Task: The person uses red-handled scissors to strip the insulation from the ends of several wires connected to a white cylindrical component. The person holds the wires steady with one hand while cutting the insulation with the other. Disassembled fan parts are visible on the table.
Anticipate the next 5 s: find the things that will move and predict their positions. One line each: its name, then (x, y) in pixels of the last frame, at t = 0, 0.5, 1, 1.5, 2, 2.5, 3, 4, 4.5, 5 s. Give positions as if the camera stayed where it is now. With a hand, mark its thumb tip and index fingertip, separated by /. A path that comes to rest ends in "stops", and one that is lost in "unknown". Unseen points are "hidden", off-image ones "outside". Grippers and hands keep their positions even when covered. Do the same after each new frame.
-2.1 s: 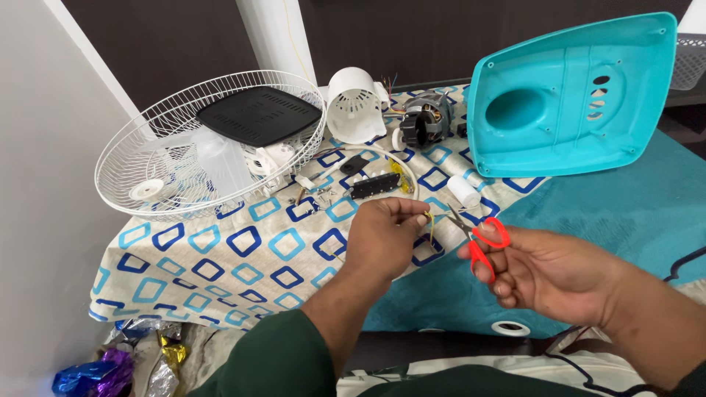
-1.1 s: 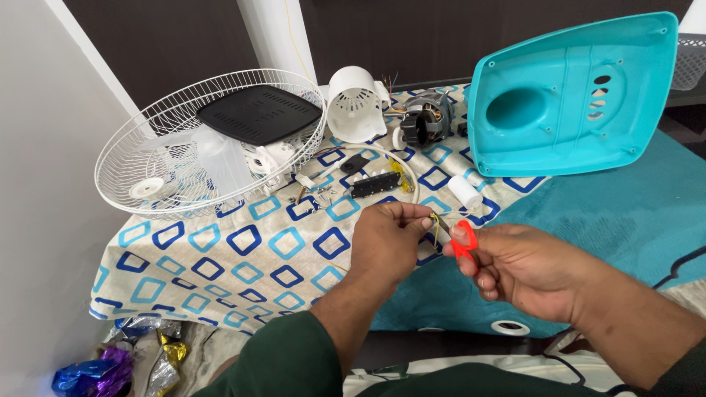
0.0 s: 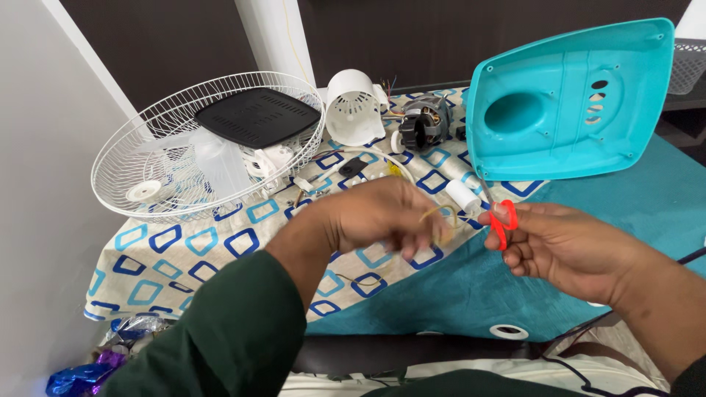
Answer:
red-handled scissors: (496, 214) (497, 214) (510, 206) (458, 188) (446, 188) (441, 189) (449, 193) (444, 193) (442, 197) (460, 184)
white cylindrical capacitor with leads: (462, 196) (462, 196) (452, 185) (423, 217) (422, 218) (421, 229) (443, 250) (426, 250) (383, 268) (376, 267)
thin yellow wire: (443, 215) (410, 299) stops
left hand: (420, 221)/(428, 230) (453, 222)/(441, 199) (428, 175)/(431, 178) (400, 163)/(406, 168) (409, 191)/(406, 180) (412, 185)/(413, 193) (420, 203)/(424, 210) (408, 186)/(413, 189) (402, 188)/(410, 196) (420, 212)/(413, 216)
right hand: (503, 208)/(485, 226) (502, 211)/(492, 227) (510, 213)/(510, 205) (436, 199)/(444, 192) (433, 192)/(432, 194) (427, 201)/(427, 196) (434, 210)/(432, 201) (432, 203)/(433, 196) (433, 199)/(429, 205) (435, 197)/(446, 188)

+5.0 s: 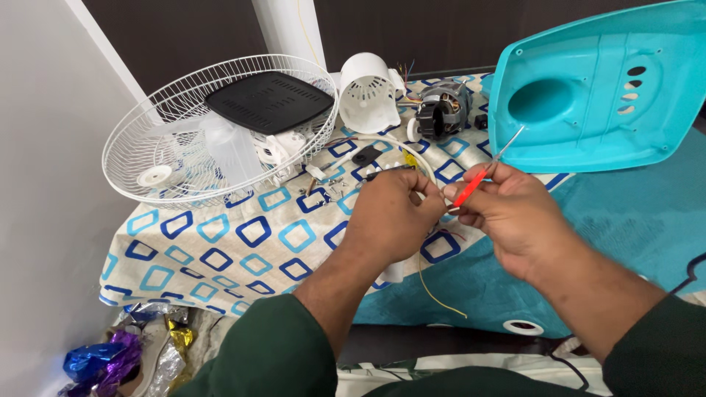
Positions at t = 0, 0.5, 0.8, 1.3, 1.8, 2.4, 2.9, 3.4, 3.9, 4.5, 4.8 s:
red-handled scissors: (482, 174) (490, 162) (474, 165) (493, 162) (454, 225) (456, 224) (458, 222) (452, 220) (453, 222) (460, 218) (456, 214)
left hand: (440, 202)/(432, 206) (427, 191)/(424, 195) (434, 194)/(430, 203) (422, 194)/(417, 210) (426, 180)/(425, 186) (431, 183)/(430, 185) (428, 178)/(428, 181) (429, 181)/(430, 181) (429, 181)/(429, 187) (427, 183)/(424, 183) (429, 186)/(424, 183)
right hand: (455, 187)/(467, 178) (463, 175)/(474, 164) (448, 181)/(458, 168) (468, 176)/(476, 170) (436, 232)/(441, 249) (435, 232)/(445, 249) (437, 228)/(444, 248) (430, 226)/(442, 246) (433, 229)/(443, 247) (444, 218)/(449, 242) (436, 210)/(445, 243)

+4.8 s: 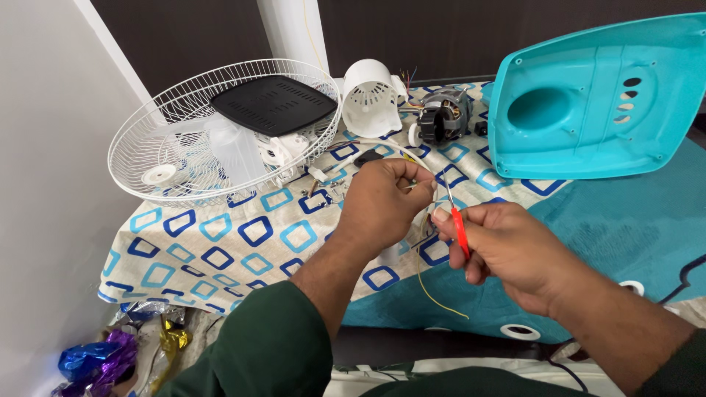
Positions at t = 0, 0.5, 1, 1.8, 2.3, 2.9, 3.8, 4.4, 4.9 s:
red-handled scissors: (457, 216) (460, 217) (455, 223) (473, 215) (480, 193) (489, 182) (485, 191) (470, 202) (468, 201)
white cylindrical capacitor with leads: (389, 255) (387, 256) (388, 256) (383, 255) (394, 258) (428, 240) (399, 226) (403, 246) (400, 248)
left hand: (431, 189)/(426, 186) (430, 190)/(425, 189) (430, 189)/(425, 189) (422, 185)/(421, 186) (424, 174)/(432, 183) (429, 179)/(437, 189) (398, 155)/(416, 157) (436, 171)/(439, 168) (442, 172)/(444, 171)
right hand: (437, 212)/(446, 245) (442, 221)/(446, 244) (434, 226)/(442, 251) (454, 219)/(458, 242) (448, 211)/(461, 192) (456, 191)/(472, 184) (456, 202)/(463, 197) (444, 226)/(462, 212) (437, 224)/(453, 222)

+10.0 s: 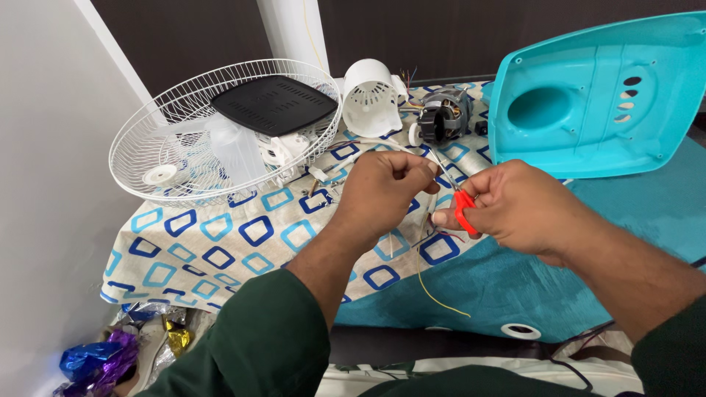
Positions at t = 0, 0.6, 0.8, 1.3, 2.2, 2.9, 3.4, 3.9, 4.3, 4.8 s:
red-handled scissors: (460, 197) (458, 199) (457, 199) (470, 197) (498, 157) (479, 169) (522, 180) (500, 167) (477, 205) (462, 219)
white cylindrical capacitor with leads: (390, 243) (394, 244) (394, 244) hidden hidden hidden hidden (390, 261) stops
left hand: (433, 169)/(437, 175) (434, 174)/(433, 171) (436, 176)/(433, 173) (437, 168)/(434, 173) (448, 179)/(447, 176) (456, 196)/(449, 191) (410, 161)/(404, 159) (447, 176)/(443, 175) (441, 168)/(438, 175) (444, 179)/(440, 177)
right hand: (435, 221)/(461, 232) (428, 218)/(453, 231) (427, 216)/(450, 230) (447, 199)/(445, 216) (460, 168)/(479, 155) (455, 187)/(472, 169) (488, 195)/(501, 180) (466, 175)/(471, 162) (443, 203)/(445, 221) (428, 218)/(444, 251)

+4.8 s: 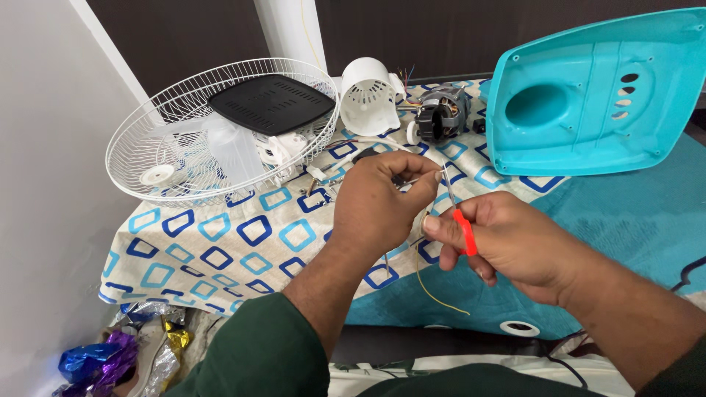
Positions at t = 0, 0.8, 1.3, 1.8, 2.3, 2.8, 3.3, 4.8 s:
red-handled scissors: (459, 217) (461, 216) (459, 213) (460, 211) (458, 209) (462, 211) (479, 204) (459, 186)
white cylindrical capacitor with leads: (387, 262) (392, 259) (393, 256) (396, 256) (396, 256) (392, 259) (389, 280) (435, 217)
left hand: (440, 177)/(435, 175) (436, 174)/(432, 176) (439, 177)/(433, 177) (439, 176)/(433, 174) (440, 178)/(435, 175) (441, 180)/(437, 178) (460, 186)/(445, 180) (456, 214)/(446, 189)
right hand: (425, 217)/(441, 250) (423, 227)/(438, 246) (419, 227)/(444, 250) (421, 224)/(447, 248) (418, 220)/(449, 248) (420, 221)/(452, 248) (454, 208)/(452, 223) (438, 205)/(425, 199)

